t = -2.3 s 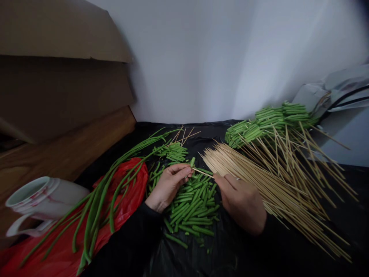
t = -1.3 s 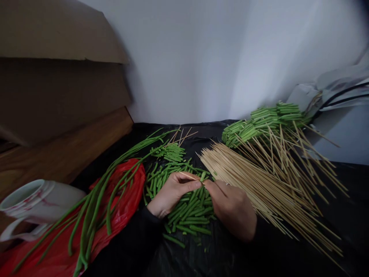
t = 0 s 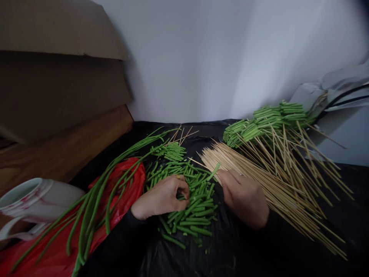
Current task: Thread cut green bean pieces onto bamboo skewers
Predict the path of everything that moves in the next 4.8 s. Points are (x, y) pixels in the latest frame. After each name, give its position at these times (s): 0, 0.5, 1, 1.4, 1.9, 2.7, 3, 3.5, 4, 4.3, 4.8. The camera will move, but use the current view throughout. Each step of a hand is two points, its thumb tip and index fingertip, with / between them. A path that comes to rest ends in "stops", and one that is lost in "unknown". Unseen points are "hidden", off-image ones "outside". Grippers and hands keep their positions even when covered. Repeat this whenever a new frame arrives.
bamboo skewer: (215, 174) (211, 175) (211, 178) (210, 178) (211, 178) (210, 179) (211, 179) (210, 181) (207, 183) stops
cut green bean piece: (213, 172) (211, 176) (209, 178) (209, 178) (209, 178) (209, 179) (209, 180) (209, 181) (206, 182) stops
cut green bean piece: hidden (179, 166) (181, 165) (181, 166) (181, 166) (182, 167) (183, 167) (185, 168) (196, 175) (195, 176) (202, 182)
left hand: (189, 203)/(188, 202) (181, 164)/(181, 165) (181, 165)/(183, 165) (182, 166)/(184, 166) (181, 166)/(183, 167) (184, 168)/(184, 168) (185, 167)/(184, 169) (187, 169)/(186, 172) (196, 178)/(195, 178) (196, 180)/(194, 179) (203, 187)/(203, 186)
right hand: (224, 179)/(217, 174) (221, 182)/(214, 179) (218, 185)/(212, 180) (219, 186)/(212, 181) (218, 186)/(211, 180) (219, 187)/(211, 181) (219, 187)/(211, 182) (219, 188)/(211, 184) (217, 191)/(209, 190) (217, 191)/(207, 189) (213, 193)/(206, 192)

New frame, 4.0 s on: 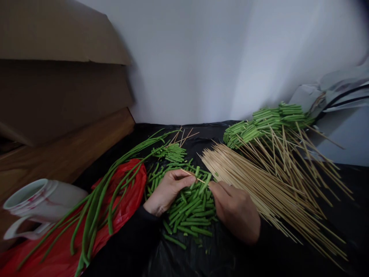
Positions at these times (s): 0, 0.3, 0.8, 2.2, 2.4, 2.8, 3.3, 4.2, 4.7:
bamboo skewer: (207, 184) (207, 185) (205, 186) (212, 177) (212, 177) (210, 179) stops
cut green bean piece: (206, 183) (205, 184) (204, 185) (212, 176) (211, 177) (210, 179) stops
cut green bean piece: (195, 176) (194, 177) (201, 183) (209, 174) (209, 176) (207, 177) stops
left hand: (196, 178)/(195, 179) (196, 180)/(194, 180) (203, 187)/(202, 186) (193, 194)/(191, 193) (186, 172)/(185, 172) (180, 166)/(182, 166) (181, 167)/(182, 165) (184, 170)/(184, 167) (186, 171)/(186, 171)
right hand: (216, 191)/(208, 191) (216, 192)/(207, 189) (213, 194)/(205, 193) (220, 184)/(213, 180) (220, 185)/(213, 181) (218, 187)/(211, 182) stops

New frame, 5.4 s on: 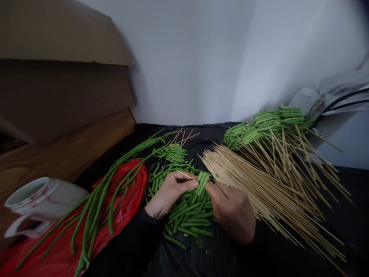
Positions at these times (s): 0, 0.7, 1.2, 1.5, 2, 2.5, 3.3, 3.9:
bamboo skewer: (206, 185) (214, 176) (212, 178) (210, 180) (210, 182) (210, 182) (210, 184) (209, 185)
cut green bean piece: (205, 183) (213, 175) (212, 177) (209, 180) (208, 181) (208, 182) stops
cut green bean piece: (202, 182) (210, 173) (209, 175) (206, 179) (206, 179) (205, 181) stops
cut green bean piece: (199, 180) (207, 172) (206, 174) (204, 177) (203, 178) (202, 179) stops
cut green bean piece: hidden hidden hidden (180, 168) (180, 169) (181, 170) (184, 170) (192, 175)
left hand: (199, 184)/(197, 181) (191, 193)/(184, 191) (187, 181)/(186, 182) (182, 169)/(182, 168) (181, 170)/(181, 167) (182, 170)/(181, 168) (185, 171)/(184, 170) (194, 178)/(192, 176)
right hand: (213, 191)/(205, 187) (223, 183)/(216, 179) (221, 184)/(215, 181) (218, 188)/(211, 183) (219, 189)/(211, 184) (219, 190)/(211, 186) (218, 191)/(210, 189) (215, 192)/(209, 192)

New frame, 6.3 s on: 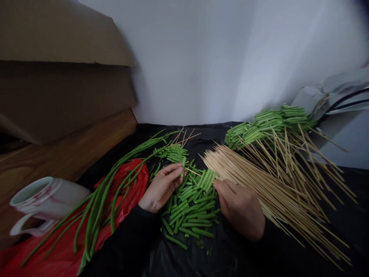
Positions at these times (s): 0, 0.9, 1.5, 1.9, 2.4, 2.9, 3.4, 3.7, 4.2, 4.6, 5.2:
cut green bean piece: (183, 167) (186, 169) (186, 169) (196, 177) (203, 170) (203, 171) (203, 171) (202, 172) (199, 177) stops
left hand: (183, 169)/(184, 165) (187, 171)/(186, 168) (186, 170)/(185, 170) (197, 180)/(196, 179) (202, 190)/(202, 190) (192, 201)/(198, 195) (189, 175)/(189, 172) (183, 167)/(185, 163) (182, 169)/(183, 163) (183, 170)/(185, 164) (185, 171)/(187, 165)
right hand: (220, 189)/(213, 184) (219, 190)/(213, 188) (218, 191)/(212, 190) (215, 192)/(210, 192) (224, 184)/(219, 184) (224, 184)/(217, 182) (224, 185)/(217, 181) (223, 185)/(216, 185) (219, 190)/(212, 186) stops

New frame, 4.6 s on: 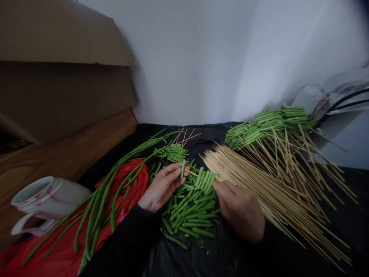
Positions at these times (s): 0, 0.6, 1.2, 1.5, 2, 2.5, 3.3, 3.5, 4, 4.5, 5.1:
cut green bean piece: (210, 183) (211, 183) (211, 183) (211, 183) (210, 184) (207, 187) (215, 177) (214, 178) (213, 179) stops
cut green bean piece: (208, 182) (208, 182) (208, 182) (208, 182) (207, 182) (204, 185) (212, 175) (211, 176) (210, 178) stops
cut green bean piece: (205, 180) (205, 180) (205, 180) (205, 180) (204, 181) (201, 184) (209, 174) (208, 175) (208, 176) stops
cut green bean piece: (202, 178) (202, 178) (202, 178) (202, 178) (201, 179) (198, 182) (206, 172) (205, 174) (205, 175) stops
cut green bean piece: (199, 177) (199, 177) (199, 177) (199, 177) (198, 178) (196, 181) (203, 171) (203, 172) (202, 173) stops
cut green bean piece: (183, 168) (188, 167) (186, 167) (184, 169) (185, 169) (193, 179) (200, 170) (200, 171) (199, 172) (196, 173) (196, 174)
left hand: (183, 170)/(186, 164) (185, 171)/(187, 165) (186, 171)/(188, 166) (184, 172)/(183, 167) (185, 173)/(184, 170) (192, 181)/(190, 179) (188, 187)/(192, 183) (189, 190)/(193, 187) (186, 173)/(184, 168) (184, 171)/(184, 168) (183, 170)/(184, 169)
right hand: (220, 190)/(213, 187) (220, 190)/(213, 187) (219, 190)/(213, 187) (219, 190)/(213, 187) (218, 192)/(212, 190) (217, 194)/(210, 194) (223, 185)/(216, 183) (222, 186)/(216, 182) (222, 186)/(215, 183) (221, 188)/(213, 181) (221, 188)/(212, 181)

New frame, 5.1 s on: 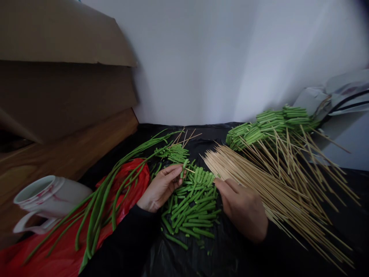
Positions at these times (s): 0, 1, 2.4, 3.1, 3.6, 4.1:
cut green bean piece: (184, 168) (186, 171) (198, 168) (194, 173) stops
left hand: (184, 170)/(185, 169) (187, 172)/(185, 176) (186, 194)/(186, 189) (183, 171)/(185, 168) stops
right hand: (222, 189)/(213, 182) (219, 192)/(212, 192) (225, 185)/(216, 181) (223, 191)/(213, 187) (221, 192)/(212, 188) (219, 192)/(211, 189)

